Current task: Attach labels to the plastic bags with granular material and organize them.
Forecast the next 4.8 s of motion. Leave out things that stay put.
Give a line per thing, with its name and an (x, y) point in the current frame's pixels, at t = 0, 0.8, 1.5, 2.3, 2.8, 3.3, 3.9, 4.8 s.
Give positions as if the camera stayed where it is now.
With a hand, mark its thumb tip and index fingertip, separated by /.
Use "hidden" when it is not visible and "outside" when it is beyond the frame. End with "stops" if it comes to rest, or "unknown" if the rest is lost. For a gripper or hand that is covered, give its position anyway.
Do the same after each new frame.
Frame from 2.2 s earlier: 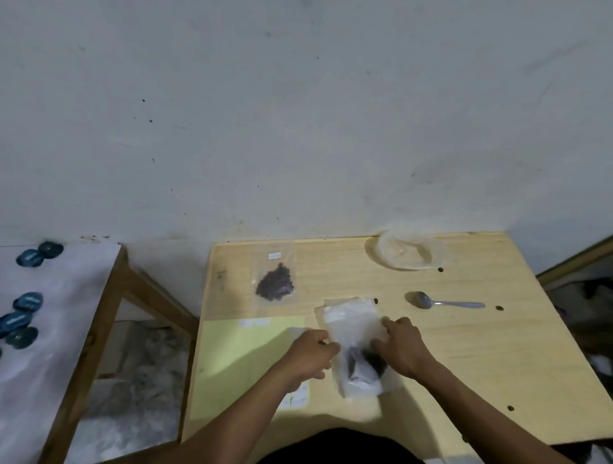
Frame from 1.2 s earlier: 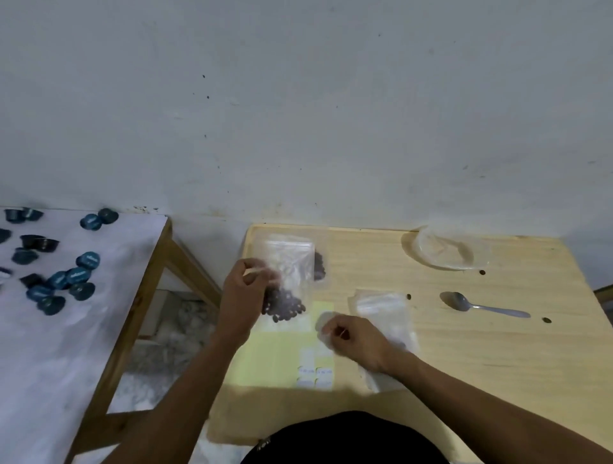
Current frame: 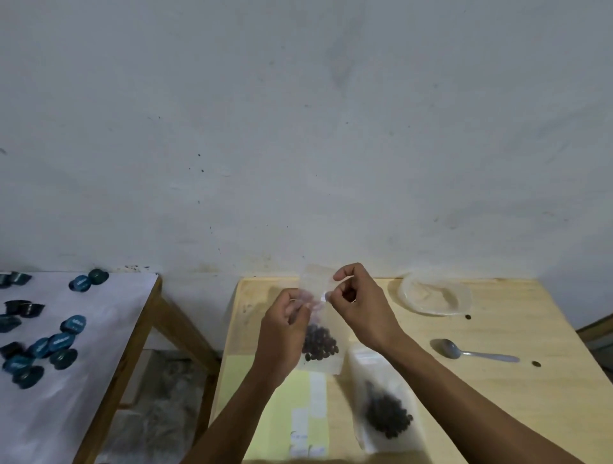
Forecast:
clear bag of coffee beans: (321, 323) (320, 333) (304, 306) (298, 301) stops
clear bag of coffee beans: (385, 400) (385, 400) (385, 400) (385, 400) (379, 395) (328, 348) (270, 354) (314, 325)
small white label: (326, 298) (318, 305) (306, 301) (300, 292) stops
small white label: (317, 451) (317, 451) (317, 451) (317, 451) (317, 451) (317, 451) (317, 387) (316, 292)
left hand: (309, 303)/(311, 297) (311, 297)/(311, 312) (305, 329)/(292, 314) (287, 312)/(279, 297) (369, 401)/(360, 407) (306, 338)/(304, 326) (245, 346)/(246, 333) (290, 310)/(296, 291)
right hand: (329, 292)/(336, 280) (325, 306)/(331, 315) (318, 337)/(325, 309) (339, 317)/(350, 295) (398, 398)/(403, 392) (356, 336)/(349, 338) (313, 442)/(308, 444) (316, 289)/(325, 283)

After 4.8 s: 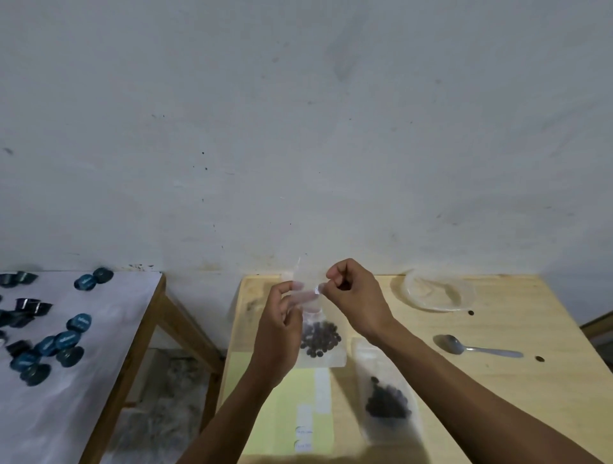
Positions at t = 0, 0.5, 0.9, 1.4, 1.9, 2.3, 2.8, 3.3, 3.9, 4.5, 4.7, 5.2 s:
clear bag of coffee beans: (319, 320) (316, 325) (315, 341) (311, 306) (301, 291) stops
clear bag of coffee beans: (385, 390) (385, 390) (385, 390) (385, 390) (385, 390) (385, 390) (389, 391) (372, 352) (266, 344) (301, 333) (327, 329) (338, 318)
small white label: (321, 288) (316, 297) (313, 317) (314, 295) (303, 288) stops
small white label: (304, 431) (304, 431) (304, 431) (304, 431) (304, 431) (304, 431) hidden hidden hidden (338, 339) (354, 299) (343, 285)
left hand: (295, 305)/(301, 287) (308, 296)/(313, 291) (306, 312)/(304, 325) (304, 323)/(293, 309) (302, 319)/(284, 308) (294, 303)/(272, 287) (376, 386)/(373, 382) (353, 336)/(350, 320) (243, 335)/(240, 321) (282, 317)/(279, 307) (309, 312)/(308, 297) (319, 302)/(321, 286)
right hand: (320, 285)/(329, 279) (312, 296)/(336, 276) (319, 324)/(335, 338) (325, 321)/(336, 299) (312, 315)/(318, 301) (341, 318)/(349, 302) (411, 392)/(416, 395) (393, 359)/(397, 353) (301, 423)/(290, 416) (342, 335)/(341, 337) (357, 298)/(354, 292) (347, 280)/(355, 270)

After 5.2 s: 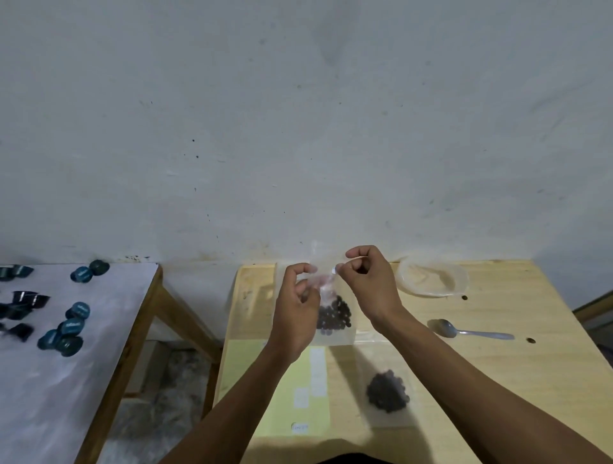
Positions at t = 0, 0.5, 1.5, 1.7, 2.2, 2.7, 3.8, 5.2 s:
clear bag of coffee beans: (331, 302) (328, 304) (311, 312) (311, 311) (306, 326) (305, 327) (294, 270) (294, 284)
clear bag of coffee beans: (386, 382) (386, 382) (386, 382) (386, 382) (386, 382) (386, 382) (386, 382) (352, 336)
small white label: (336, 270) (323, 278) (313, 290) (315, 292) (313, 302) (313, 300) (298, 265) (301, 273)
left hand: (313, 288)/(314, 272) (311, 285)/(316, 275) (301, 292)/(306, 291) (302, 291)/(309, 293) (307, 293)/(312, 293) (312, 295)/(315, 293) (292, 295)/(280, 282) (332, 317)/(334, 308)
right hand: (340, 265)/(348, 256) (329, 269)/(355, 255) (321, 294)/(323, 279) (322, 297)/(324, 291) (319, 303)/(320, 301) (317, 298)/(324, 290) (304, 299)/(321, 273) (369, 323)/(368, 324)

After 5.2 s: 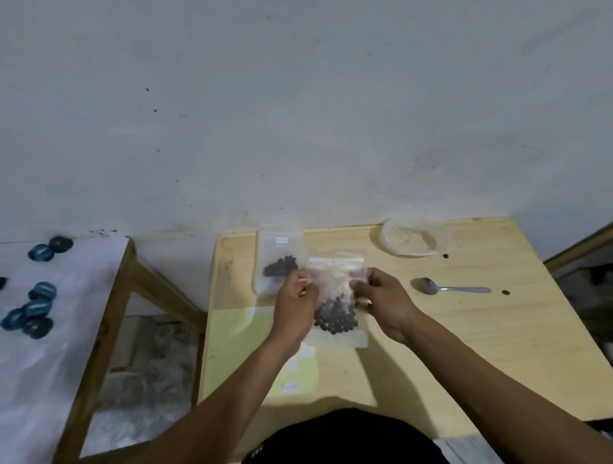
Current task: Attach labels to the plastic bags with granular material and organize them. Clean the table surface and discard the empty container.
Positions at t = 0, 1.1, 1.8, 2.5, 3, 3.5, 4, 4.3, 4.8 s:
clear bag of coffee beans: (336, 300) (266, 292) (304, 273) (293, 286) (283, 261) (280, 257) stops
small white label: (290, 387) (314, 281) (305, 245) (289, 261) (282, 242) (277, 239) stops
left hand: (316, 283)/(317, 274) (246, 280)/(252, 272) (297, 244)/(298, 241) (277, 257)/(282, 258) (275, 264)/(266, 249) (273, 257)/(253, 238) (361, 308)/(350, 277) (365, 325)/(349, 286) (370, 327)/(348, 290)
right hand: (353, 286)/(352, 287) (321, 280)/(317, 281) (306, 241)/(317, 223) (308, 286)/(309, 281) (299, 275)/(302, 252) (293, 263)/(299, 245) (382, 300)/(375, 295) (391, 320)/(386, 316) (478, 388)/(479, 385)

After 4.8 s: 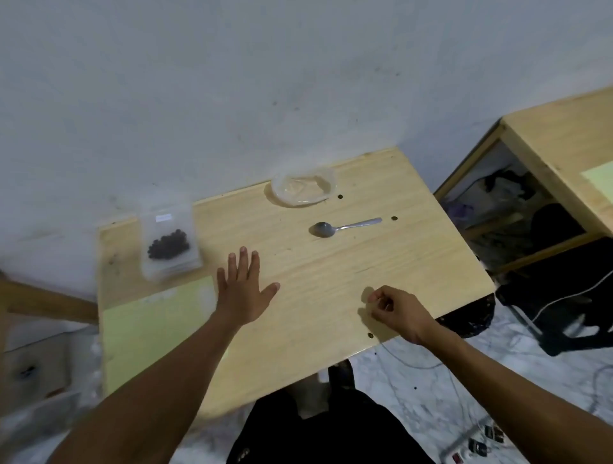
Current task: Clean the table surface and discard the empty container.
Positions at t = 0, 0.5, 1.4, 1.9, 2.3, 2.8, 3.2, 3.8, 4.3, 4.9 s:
left hand: (277, 282)/(253, 252) (307, 305)/(275, 278) (307, 306)/(275, 281) (307, 306)/(276, 280) (308, 306)/(276, 280) (315, 291)/(288, 265) (324, 264)/(295, 243) (322, 265)/(295, 244) (321, 264)/(294, 243) (317, 268)/(310, 256)
right hand: (372, 309)/(373, 306) (373, 331)/(376, 334) (414, 300)/(419, 306) (409, 294)/(413, 283) (409, 287)/(411, 285) (417, 260)/(412, 261) (402, 212)/(401, 214) (367, 198)/(366, 200) (344, 196)/(344, 198) (420, 232)/(412, 230)

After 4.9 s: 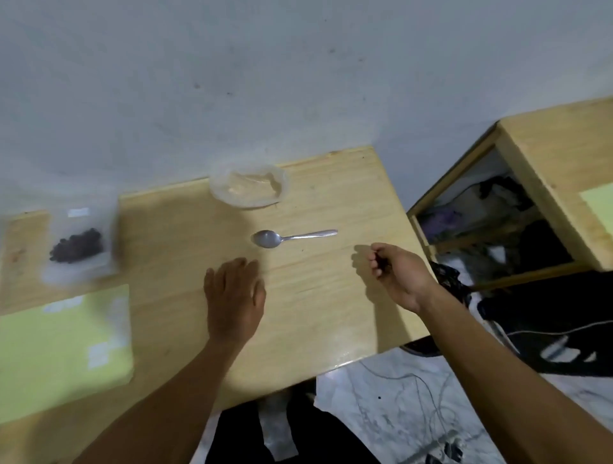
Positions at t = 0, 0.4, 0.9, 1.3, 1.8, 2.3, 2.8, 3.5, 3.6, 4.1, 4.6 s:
empty clear plastic container: (249, 186) (249, 186) (249, 186) (249, 186) (249, 186) (289, 184) (473, 233) (460, 301) hidden hidden hidden
left hand: (257, 282)/(252, 267) (326, 304)/(324, 273) (331, 302)/(328, 268) (329, 303)/(325, 268) (338, 310)/(330, 270) (334, 308)/(327, 268) (335, 310)/(326, 268) (339, 311)/(327, 268) (340, 314)/(325, 268) (278, 301)/(245, 264) (250, 292)/(214, 262)
right hand: (379, 253)/(370, 250) (490, 309)/(486, 308) (540, 301)/(518, 301) (457, 258)/(456, 250) (296, 196)/(309, 180) (316, 188)/(320, 177) (489, 254)/(498, 248) (489, 293)/(503, 297) (478, 278)/(495, 276) (328, 245)/(323, 226) (311, 244)/(305, 248)

